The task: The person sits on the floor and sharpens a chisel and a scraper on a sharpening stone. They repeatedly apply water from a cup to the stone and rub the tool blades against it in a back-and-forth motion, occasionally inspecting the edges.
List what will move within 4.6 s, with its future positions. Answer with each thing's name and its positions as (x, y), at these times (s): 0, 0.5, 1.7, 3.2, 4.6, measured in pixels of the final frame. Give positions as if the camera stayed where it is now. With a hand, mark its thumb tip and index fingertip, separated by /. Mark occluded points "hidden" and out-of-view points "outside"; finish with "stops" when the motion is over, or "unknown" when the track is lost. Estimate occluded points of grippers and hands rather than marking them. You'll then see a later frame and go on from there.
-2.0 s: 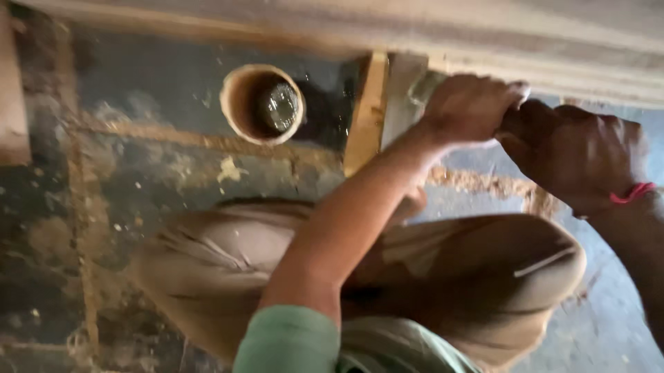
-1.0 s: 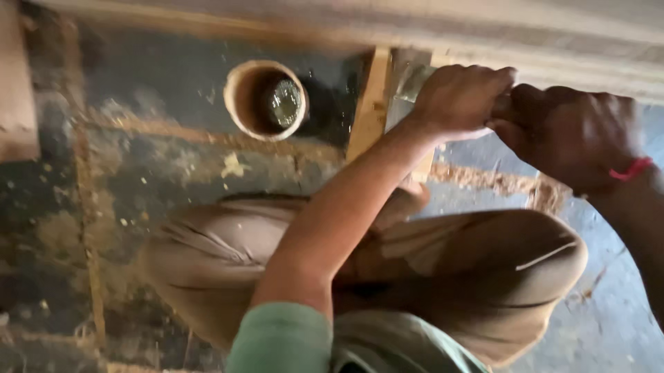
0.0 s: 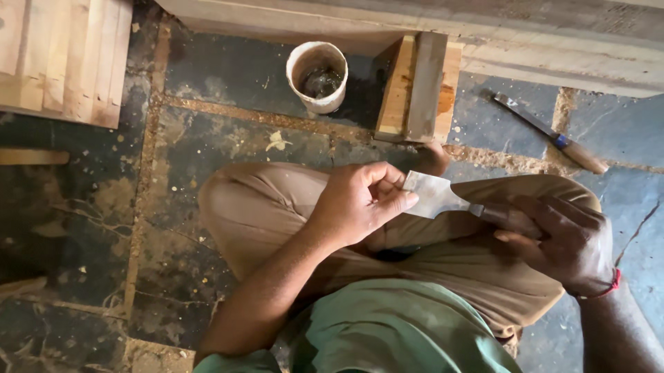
wide-bladed chisel with wooden handle: (481, 211) (466, 216) (476, 163) (472, 114) (494, 107)
white plastic cup: (317, 77) (317, 77) (317, 77) (317, 77) (361, 77)
left hand: (414, 200)/(403, 192) (398, 180)/(383, 195) (405, 141)/(405, 126) (433, 163)/(418, 105) (359, 88)/(342, 85)
right hand: (498, 236)/(518, 200) (490, 244)/(507, 200) (470, 183)/(469, 175) (458, 111)/(432, 100) (485, 107)/(461, 92)

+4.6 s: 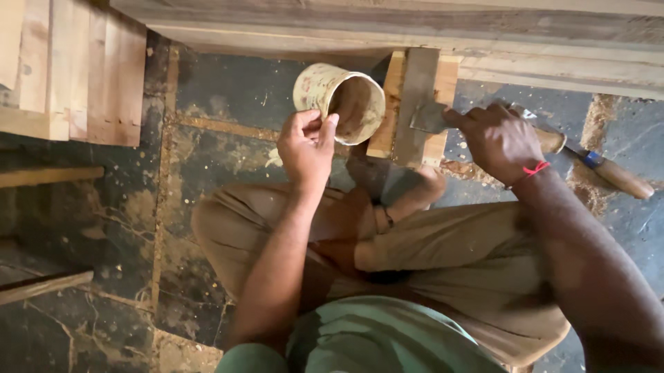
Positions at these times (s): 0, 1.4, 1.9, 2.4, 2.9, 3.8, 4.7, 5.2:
wide-bladed chisel with wooden handle: (486, 130) (495, 137) (480, 139) (468, 136) (467, 129) (465, 73) (463, 79) (461, 82)
white plastic cup: (338, 104) (387, 96) (339, 92) (296, 89) (293, 81) stops
left hand: (333, 116)/(318, 113) (422, 143)/(404, 140) (317, 99)/(309, 104) (270, 102)/(264, 101) (426, 183)/(406, 126) (418, 138)/(404, 77) (425, 144)/(408, 82) (418, 140)/(405, 84)
right hand: (475, 130)/(449, 113) (481, 139)/(451, 124) (473, 142)/(438, 127) (456, 141)/(426, 126) (454, 137)/(430, 123) (443, 68)/(426, 64) (447, 85)/(424, 81) (436, 101)/(441, 101)

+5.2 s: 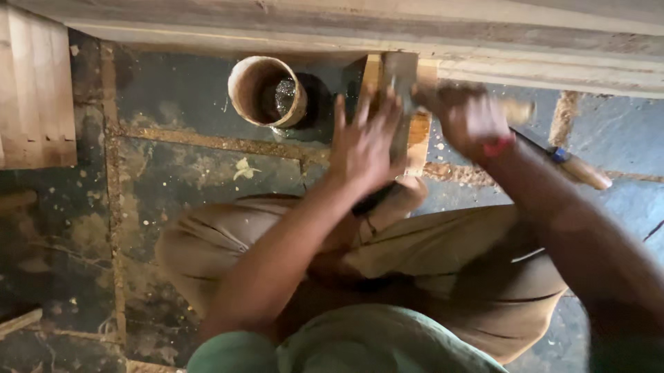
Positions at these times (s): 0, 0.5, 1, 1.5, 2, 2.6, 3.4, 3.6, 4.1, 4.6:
wide-bladed chisel with wooden handle: (460, 102) (457, 110) (457, 105) (462, 113) (461, 136) (464, 96) (461, 178) (465, 95) (461, 105) (463, 105)
left hand: (416, 166)/(400, 105) (417, 169)/(399, 104) (417, 166)/(395, 109) (421, 175)/(403, 107) (425, 186)/(408, 120) (415, 162)/(400, 99) (418, 232)/(397, 166) (411, 160)/(399, 98) (411, 170)/(397, 108) (421, 166)/(400, 106)
right hand: (432, 120)/(435, 117) (438, 116)/(418, 99) (439, 113)/(414, 102) (438, 118)/(431, 102) (436, 142)/(419, 126) (451, 111)/(422, 94) (428, 170)/(411, 158) (440, 105)/(422, 93) (430, 120)/(418, 107) (434, 119)/(420, 104)

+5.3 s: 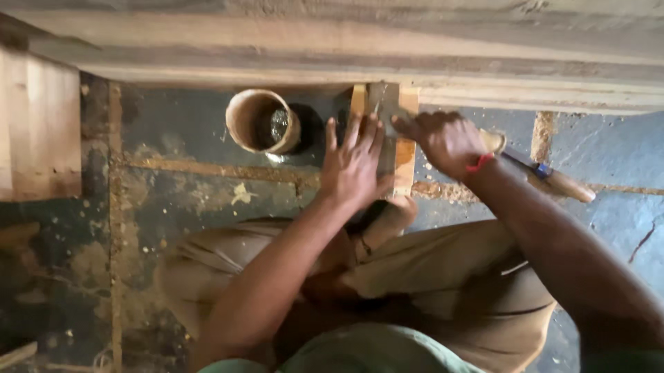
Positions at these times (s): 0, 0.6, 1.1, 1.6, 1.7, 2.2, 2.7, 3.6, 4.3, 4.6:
wide-bladed chisel with wooden handle: (441, 128) (438, 148) (457, 135) (454, 220) (455, 221) (456, 224) (458, 222) (451, 219) (449, 192) (451, 156)
left hand: (399, 188)/(380, 130) (406, 197)/(383, 138) (402, 160)/(376, 114) (386, 228)/(375, 214) (390, 228)/(379, 222) (384, 210)/(372, 223) (383, 225)/(374, 220) (377, 208)/(378, 202) (374, 203)/(372, 185) (415, 218)/(402, 167)
right hand: (417, 138)/(402, 123) (417, 144)/(396, 135) (429, 134)/(415, 110) (428, 219)/(415, 200) (431, 221)/(415, 200) (430, 227)/(415, 207) (429, 224)/(417, 205) (420, 233)/(409, 200) (426, 191)/(407, 161) (428, 155)/(402, 139)

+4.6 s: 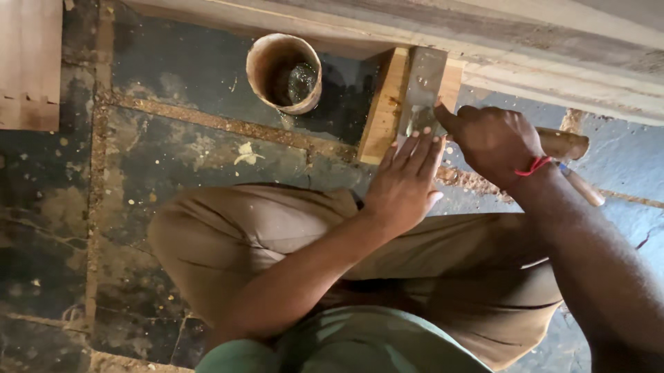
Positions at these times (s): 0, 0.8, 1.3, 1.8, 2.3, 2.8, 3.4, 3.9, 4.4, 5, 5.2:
wide-bladed chisel with wooden handle: (494, 133) (504, 92) (506, 97) (512, 85) (510, 98) (514, 98) (515, 89) (516, 87) (517, 94) (515, 93) (504, 168)
left hand: (439, 195)/(436, 139) (454, 155)/(440, 85) (460, 159)/(447, 83) (460, 163)/(447, 80) (456, 159)/(449, 82) (460, 162)/(455, 87) (451, 158)/(441, 83) (462, 154)/(449, 74) (460, 157)/(453, 78) (459, 165)/(453, 77) (448, 228)/(435, 151)
right hand: (467, 129)/(440, 107) (461, 81)/(450, 71) (473, 91)/(460, 77) (469, 83)/(455, 68) (470, 89)/(460, 65) (480, 95)/(466, 76) (465, 79)/(457, 60) (473, 76)/(462, 55) (477, 87)/(465, 60) (469, 81)/(460, 64) (452, 148)/(439, 126)

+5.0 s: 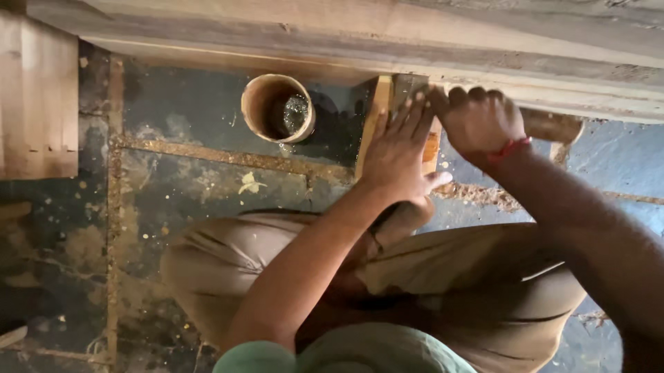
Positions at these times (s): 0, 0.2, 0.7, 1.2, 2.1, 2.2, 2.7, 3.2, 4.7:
wide-bladed chisel with wooden handle: (490, 114) (485, 187) (483, 190) (482, 184) (472, 207) (472, 208) (475, 211) (471, 214) (465, 230)
left hand: (444, 185)/(429, 103) (439, 248)/(419, 173) (430, 243)/(424, 172) (425, 237)/(419, 166) (404, 218)/(393, 207) (403, 218)/(390, 210) (403, 211)/(391, 214) (397, 197)/(386, 214) (418, 256)/(414, 230)
right hand: (445, 105)/(436, 90) (434, 170)/(421, 150) (435, 179)/(422, 151) (448, 172)/(427, 146) (438, 219)/(433, 183) (438, 220)/(432, 184) (441, 225)/(434, 188) (436, 232)/(432, 192) (444, 239)/(424, 219)

